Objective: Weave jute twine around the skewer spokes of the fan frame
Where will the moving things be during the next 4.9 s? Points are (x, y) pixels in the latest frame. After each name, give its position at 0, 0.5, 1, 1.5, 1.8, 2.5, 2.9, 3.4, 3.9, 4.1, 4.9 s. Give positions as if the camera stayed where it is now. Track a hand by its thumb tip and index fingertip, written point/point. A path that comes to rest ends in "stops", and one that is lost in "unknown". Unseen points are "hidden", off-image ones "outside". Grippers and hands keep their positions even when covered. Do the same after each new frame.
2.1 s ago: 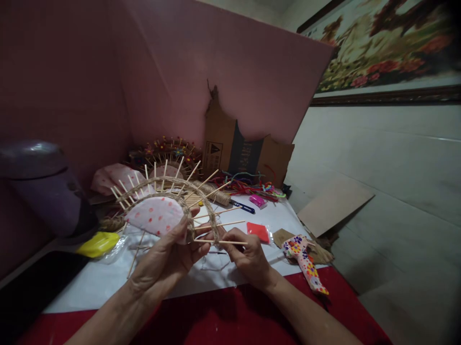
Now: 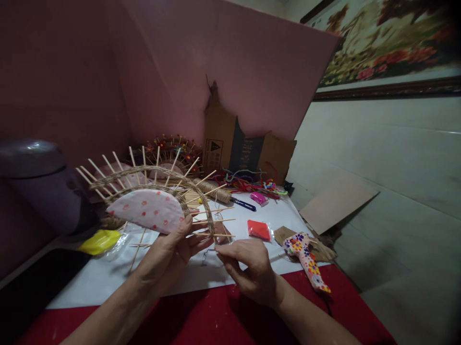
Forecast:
semicircular skewer fan frame with pink dotted center: (155, 203) (164, 205) (172, 210) (171, 208) (167, 206) (183, 208) (188, 213) (184, 209) stops
thin jute twine strand: (214, 249) (223, 237) (228, 239) (230, 237) (234, 232) (231, 233) (230, 230) (233, 230) (229, 229) (230, 230) (227, 234)
left hand: (196, 222)/(204, 216) (197, 224)/(202, 216) (203, 230)/(213, 226) (204, 231)/(213, 228) (202, 230)/(211, 224) (213, 239)/(222, 239) (214, 244)/(220, 248) (211, 238)/(218, 240) (212, 241)/(221, 242) (212, 245)/(224, 248) (206, 233)/(220, 241)
right hand: (226, 260)/(215, 255) (233, 230)/(232, 237) (226, 234)/(226, 239) (230, 232)/(233, 238) (242, 216)/(244, 230) (238, 226)/(237, 229) (236, 229)/(234, 231) (242, 224)/(243, 226) (234, 226)/(234, 230) (232, 227)/(232, 229) (229, 232)/(228, 237)

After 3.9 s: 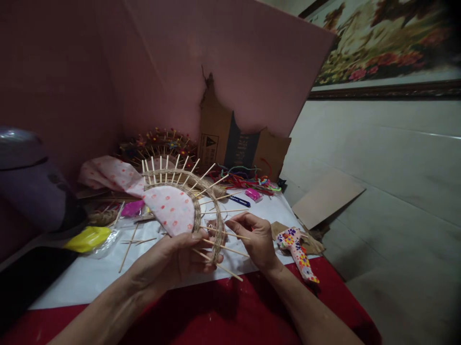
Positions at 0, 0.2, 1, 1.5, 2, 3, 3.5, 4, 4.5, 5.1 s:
semicircular skewer fan frame with pink dotted center: (180, 204) (184, 205) (181, 204) (181, 204) (189, 208) (195, 213) (198, 213) (199, 215) (197, 214) (195, 209)
thin jute twine strand: (224, 224) (224, 225) (222, 229) (228, 222) (232, 227) (233, 227) (235, 230) (235, 223) stops
left hand: (207, 236)/(216, 237) (206, 240)/(219, 243) (201, 228)/(215, 236) (204, 241)/(216, 236) (203, 254)/(214, 248) (200, 260)/(213, 253) (199, 266)/(214, 258) (201, 266)/(215, 261) (206, 267)/(224, 253) (209, 271)/(233, 241)
right hand: (228, 221)/(228, 226) (227, 222)/(227, 225) (224, 227)/(223, 232) (238, 216)/(236, 219) (243, 219)/(237, 219) (237, 220)/(238, 221) (236, 221)/(236, 221) (234, 216)/(235, 219) stops

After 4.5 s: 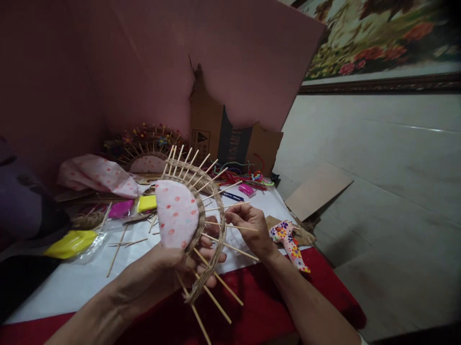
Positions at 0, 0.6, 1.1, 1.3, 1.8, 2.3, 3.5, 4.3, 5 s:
semicircular skewer fan frame with pink dotted center: (187, 214) (184, 209) (181, 209) (183, 209) (186, 209) (191, 210) (189, 236) (187, 241) (189, 245)
thin jute twine strand: (225, 223) (226, 220) (227, 218) (228, 216) (233, 217) (233, 209) (227, 204) (235, 228) (230, 216)
left hand: (196, 268)/(215, 252) (199, 272)/(224, 239) (193, 272)/(217, 238) (194, 269)/(216, 236) (193, 273)/(215, 235) (193, 275)/(216, 229) (187, 237)/(203, 235) (188, 239)/(203, 240) (192, 244)/(208, 249)
right hand: (226, 213)/(226, 216) (226, 213)/(227, 216) (231, 210)/(231, 212) (236, 205)/(235, 208) (245, 199)/(244, 201) (248, 201)/(249, 204) (233, 202)/(233, 206) (244, 203)/(245, 211) (228, 207)/(229, 213)

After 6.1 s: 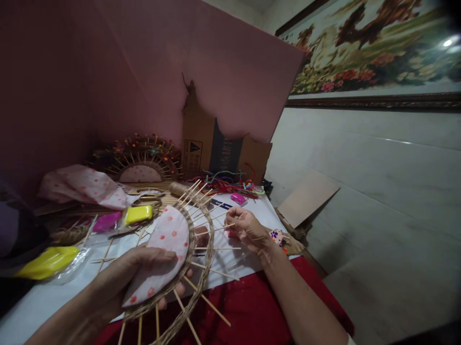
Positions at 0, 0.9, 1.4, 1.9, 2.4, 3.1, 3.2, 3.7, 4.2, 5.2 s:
semicircular skewer fan frame with pink dotted center: (170, 261) (173, 270) (171, 270) (169, 267) (170, 264) (172, 259) (171, 258) stops
thin jute twine strand: (222, 237) (219, 237) (220, 233) (223, 226) (223, 225) (218, 230) (217, 228) (219, 230) (219, 230) (217, 224)
left hand: (177, 258)/(189, 267) (183, 268)/(191, 269) (180, 269)/(191, 286) (169, 269)/(187, 272) unknown
right hand: (227, 217)/(230, 216) (222, 224)/(222, 225) (225, 222)/(227, 221) (229, 213)/(232, 217) (220, 219)/(223, 223) (218, 223)/(219, 226) (220, 222)/(218, 228) (219, 226)/(217, 236) (218, 227)/(220, 239) (220, 226)/(221, 227)

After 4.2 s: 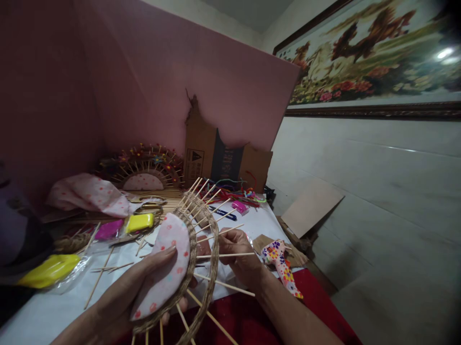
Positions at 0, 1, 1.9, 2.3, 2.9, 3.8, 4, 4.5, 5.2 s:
semicircular skewer fan frame with pink dotted center: (174, 268) (172, 265) (176, 271) (177, 271) (176, 269) (177, 268) (173, 271) (174, 285) (183, 216)
left hand: (177, 256)/(189, 270) (182, 252)/(188, 265) (188, 257)/(197, 273) (188, 256)/(196, 270) (186, 256)/(192, 268) (182, 255)/(192, 266) (177, 256)/(183, 253) (171, 247)/(178, 245) (164, 245)/(160, 241)
right hand: (218, 237)/(220, 249) (220, 235)/(221, 237) (218, 244)/(225, 246) (219, 246)/(227, 246) (221, 235)/(228, 241) (220, 236)/(219, 238) (211, 243)/(212, 244) (208, 247)/(205, 249) (185, 285)/(186, 243)

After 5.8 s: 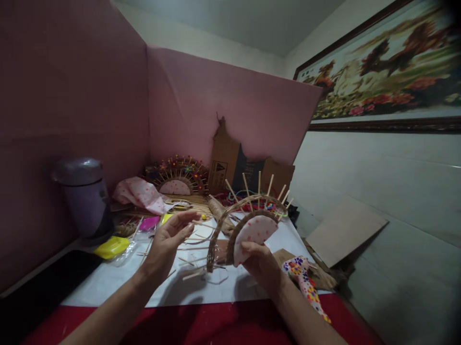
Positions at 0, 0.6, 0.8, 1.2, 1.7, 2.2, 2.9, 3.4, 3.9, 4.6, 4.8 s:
semicircular skewer fan frame with pink dotted center: (251, 228) (243, 233) (241, 234) (243, 231) (247, 230) (251, 226) (259, 223) (256, 223) (254, 225) (256, 224) (259, 223)
left hand: (198, 228)/(198, 215) (214, 229)/(217, 226) (213, 235)/(214, 229) (207, 239)/(210, 233) (206, 236)/(212, 233) (203, 236)/(208, 227) (203, 242)/(211, 232) (199, 240)/(211, 233) (207, 248)/(216, 237) (214, 253)/(220, 243) (212, 249)/(217, 240)
right hand: (242, 244)/(239, 242) (241, 245)/(236, 248) (240, 246)/(235, 247) (242, 243)/(236, 244) (242, 239)/(237, 240) (243, 236)/(240, 237) (249, 232)/(245, 238) (252, 230)/(251, 230) (256, 229)/(254, 227) stops

